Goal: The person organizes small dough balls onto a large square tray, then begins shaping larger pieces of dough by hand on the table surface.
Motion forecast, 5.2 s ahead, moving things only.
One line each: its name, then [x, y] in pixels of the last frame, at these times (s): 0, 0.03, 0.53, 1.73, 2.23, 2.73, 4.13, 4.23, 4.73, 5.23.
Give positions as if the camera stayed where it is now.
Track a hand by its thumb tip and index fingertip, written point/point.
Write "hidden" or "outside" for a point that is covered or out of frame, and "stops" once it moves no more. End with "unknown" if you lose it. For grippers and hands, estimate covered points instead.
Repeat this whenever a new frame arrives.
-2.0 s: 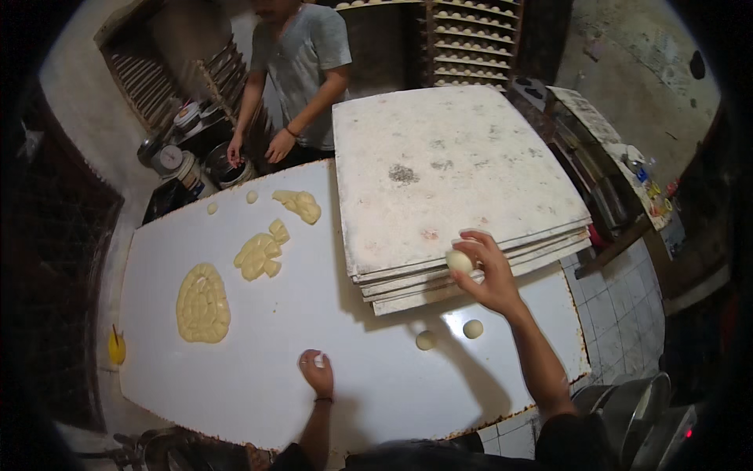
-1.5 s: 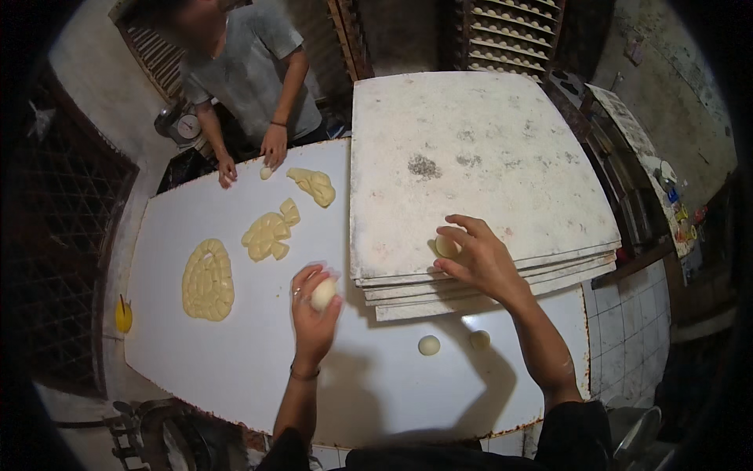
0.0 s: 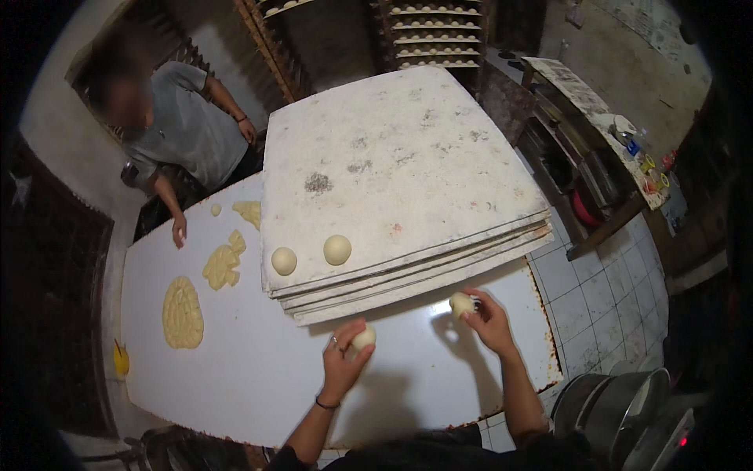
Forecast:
small dough ball: [364, 339] [364, 327] [405, 233] [400, 226] stops
small dough ball: [462, 304] [464, 293] [449, 217] stops
small dough ball: hidden hidden hidden hidden hidden [268, 412] [415, 407] [433, 394] [417, 381] [422, 386]
small dough ball: hidden hidden hidden [244, 278] [255, 356] [237, 361] [319, 407] [301, 383] [337, 389] [322, 383]
left hand: [372, 342]/[364, 326] [374, 334]/[366, 316] [410, 247]/[410, 221] [243, 263]/[234, 270] [259, 367]/[253, 360] [234, 368]/[227, 350] [323, 406]/[319, 399] [313, 380]/[311, 378] [337, 389]/[336, 387] [316, 381]/[314, 381]
right hand: [460, 314]/[462, 295] [462, 303]/[466, 280] [449, 231]/[448, 207] [281, 357]/[281, 352] [301, 387]/[302, 380] [261, 393]/[265, 407] [411, 407]/[416, 395] [428, 393]/[433, 382] [419, 379]/[420, 377] [440, 387]/[441, 385]

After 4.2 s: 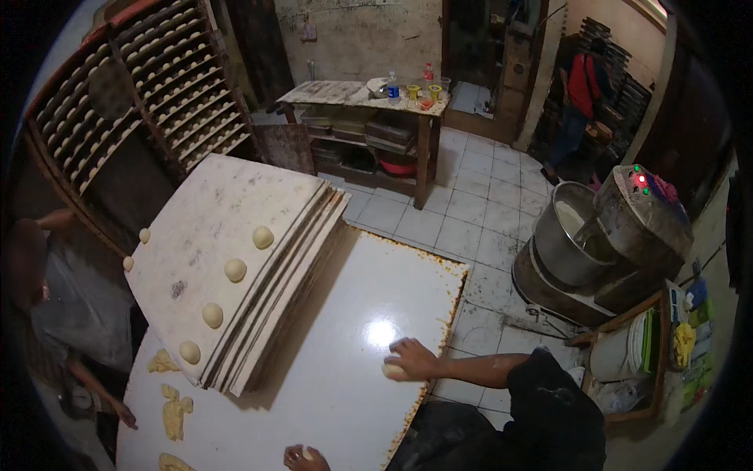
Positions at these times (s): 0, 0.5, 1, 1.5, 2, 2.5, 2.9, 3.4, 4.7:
small dough ball: [393, 370] [373, 372] [379, 371] [386, 370] [392, 369] [387, 380] [383, 389] [358, 227] [307, 186]
small dough ball: [307, 455] [335, 436] [321, 441] [307, 446] [293, 451] [299, 449] [304, 447] [288, 457] hidden
left hand: [312, 445]/[309, 445] [336, 436]/[333, 436] [316, 444]/[314, 446] [332, 435]/[329, 437] [297, 441]/[299, 443] [303, 432]/[303, 434] [303, 439]/[299, 438] [280, 450]/[276, 448] [261, 272]/[244, 253]
right hand: [392, 374]/[386, 364] [375, 371]/[373, 369] [395, 362]/[394, 360] [383, 376]/[382, 373] [386, 368]/[385, 366] [378, 384]/[378, 381] [382, 391]/[381, 385] [362, 231]/[352, 223] [289, 237]/[268, 226]

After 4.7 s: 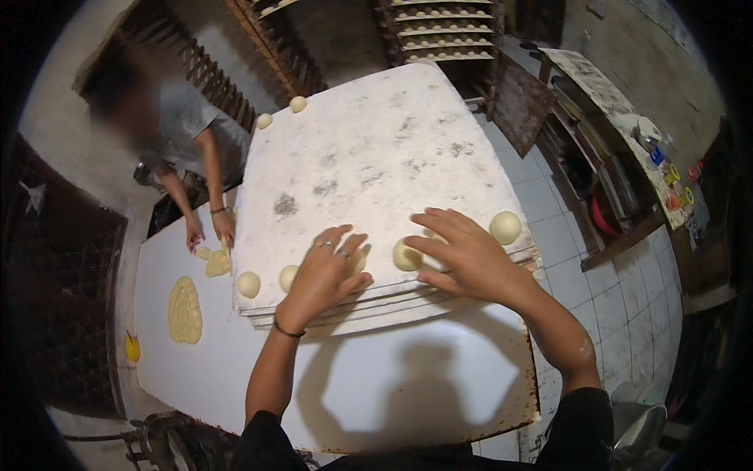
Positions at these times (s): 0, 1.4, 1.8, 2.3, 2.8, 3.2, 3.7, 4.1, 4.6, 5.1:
small dough ball: hidden hidden hidden [282, 412] [396, 403] hidden hidden hidden hidden hidden
small dough ball: hidden [229, 262] [242, 361] [249, 375] [284, 394] [307, 404] [294, 363] [303, 376] [283, 378] [284, 381]
left hand: [369, 275]/[367, 238] [234, 255]/[229, 253] [243, 363]/[236, 355] [247, 373]/[242, 373] [316, 406]/[311, 398] [313, 397]/[311, 396] [301, 369]/[300, 367] [307, 379]/[304, 377] [293, 377]/[290, 378] [301, 373]/[298, 369]
right hand: [428, 275]/[415, 242] [310, 399]/[312, 396] [283, 394]/[288, 389] [277, 417]/[280, 406] [396, 414]/[402, 406] [392, 410]/[392, 411] [412, 385]/[413, 384] [401, 396]/[403, 395] [406, 409]/[408, 409] [387, 403]/[389, 401]

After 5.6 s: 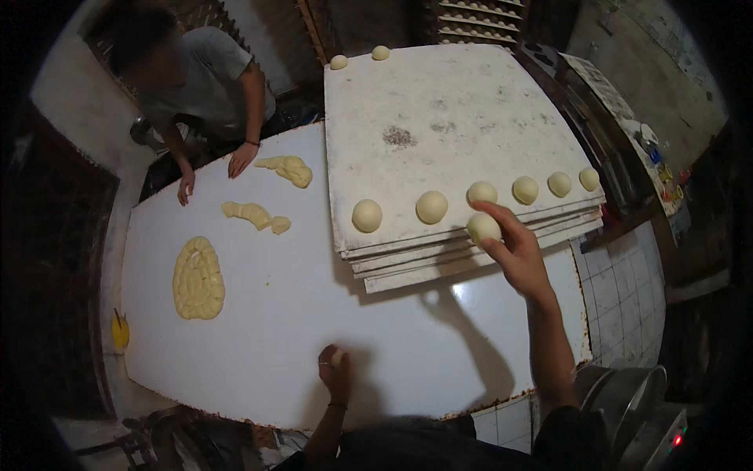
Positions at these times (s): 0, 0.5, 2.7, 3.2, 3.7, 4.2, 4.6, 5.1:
small dough ball: [484, 228] [414, 158] stops
small dough ball: [338, 357] [357, 158] [366, 162] stops
small dough ball: hidden hidden [471, 374] [491, 369] [490, 368] [489, 366] [488, 365] [516, 322]
small dough ball: hidden hidden hidden [325, 350] [353, 344] [336, 348] [325, 350] [347, 350]
left hand: [343, 354]/[337, 349] [370, 167]/[367, 149] [374, 375]/[371, 368] [335, 345]/[333, 346] [354, 343]/[351, 344] [336, 348]/[335, 349] [336, 344]/[334, 346] [350, 343]/[347, 342]
right hand: [483, 240]/[478, 209] [465, 142]/[471, 111] [470, 380]/[477, 374] [477, 371]/[480, 366] [478, 348]/[479, 349] [483, 358]/[485, 357] [483, 360]/[485, 359] [457, 367]/[461, 364]

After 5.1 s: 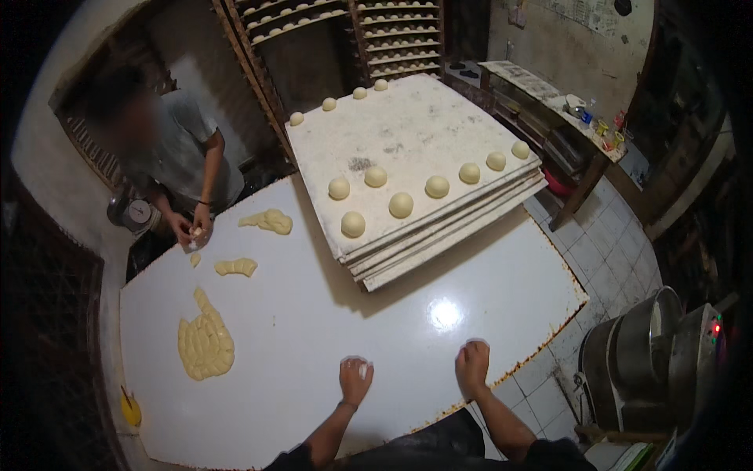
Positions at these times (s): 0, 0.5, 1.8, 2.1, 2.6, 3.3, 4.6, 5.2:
small dough ball: [502, 286] [505, 215] [448, 148] stops
small dough ball: [362, 370] [331, 381] [414, 158] stops
small dough ball: hidden hidden [245, 264] [245, 264] [285, 301] [529, 350] hidden hidden
small dough ball: hidden hidden hidden hidden hidden [438, 393] [356, 349] [355, 373]
left hand: [364, 362]/[360, 362] [336, 375]/[330, 370] [381, 386]/[381, 375] [302, 415]/[301, 407] [293, 407]/[294, 401] [419, 401]/[408, 395] [369, 352]/[369, 354] [370, 362]/[370, 363]
right hand: [469, 351]/[472, 347] [510, 223]/[503, 203] [387, 364]/[381, 360] [273, 264]/[272, 253] [290, 303]/[300, 302] [539, 351]/[537, 330] [499, 314]/[500, 311] [493, 332]/[494, 327]

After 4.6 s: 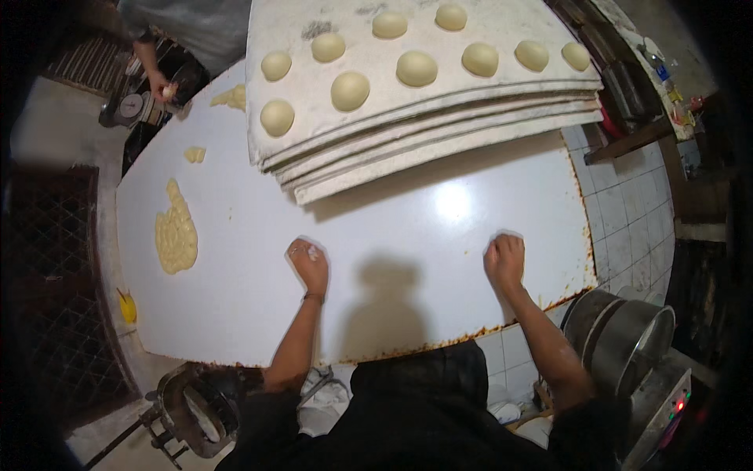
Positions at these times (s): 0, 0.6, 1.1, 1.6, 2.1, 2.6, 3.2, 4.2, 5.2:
small dough ball: hidden hidden hidden hidden [495, 279] [561, 8] [541, 10] stops
small dough ball: [313, 252] [308, 279] [324, 260] [301, 259] [311, 257] [257, 189] [507, 9] stops
small dough piece: [200, 154] [200, 154] [200, 154] [200, 154] [200, 154] [200, 154] [200, 154] [220, 140] [474, 302]
small dough piece: [191, 154] [191, 154] [191, 154] [191, 154] [191, 154] [191, 154] [191, 154] [208, 146] [345, 317]
left hand: [325, 258]/[324, 261] [325, 270]/[324, 271] [334, 259]/[330, 260] [312, 257]/[311, 256] [316, 256]/[312, 250] [263, 184]/[256, 168] [504, 0]/outside [228, 323]/[231, 318] [347, 295]/[338, 275]
right hand: [486, 254]/[487, 252] [471, 274]/[473, 270] [459, 268]/[460, 267] [453, 293]/[455, 289] [505, 274]/[498, 265] [558, 19]/outside [619, 209]/[612, 213] [217, 141]/[219, 129] [502, 294]/[507, 290]

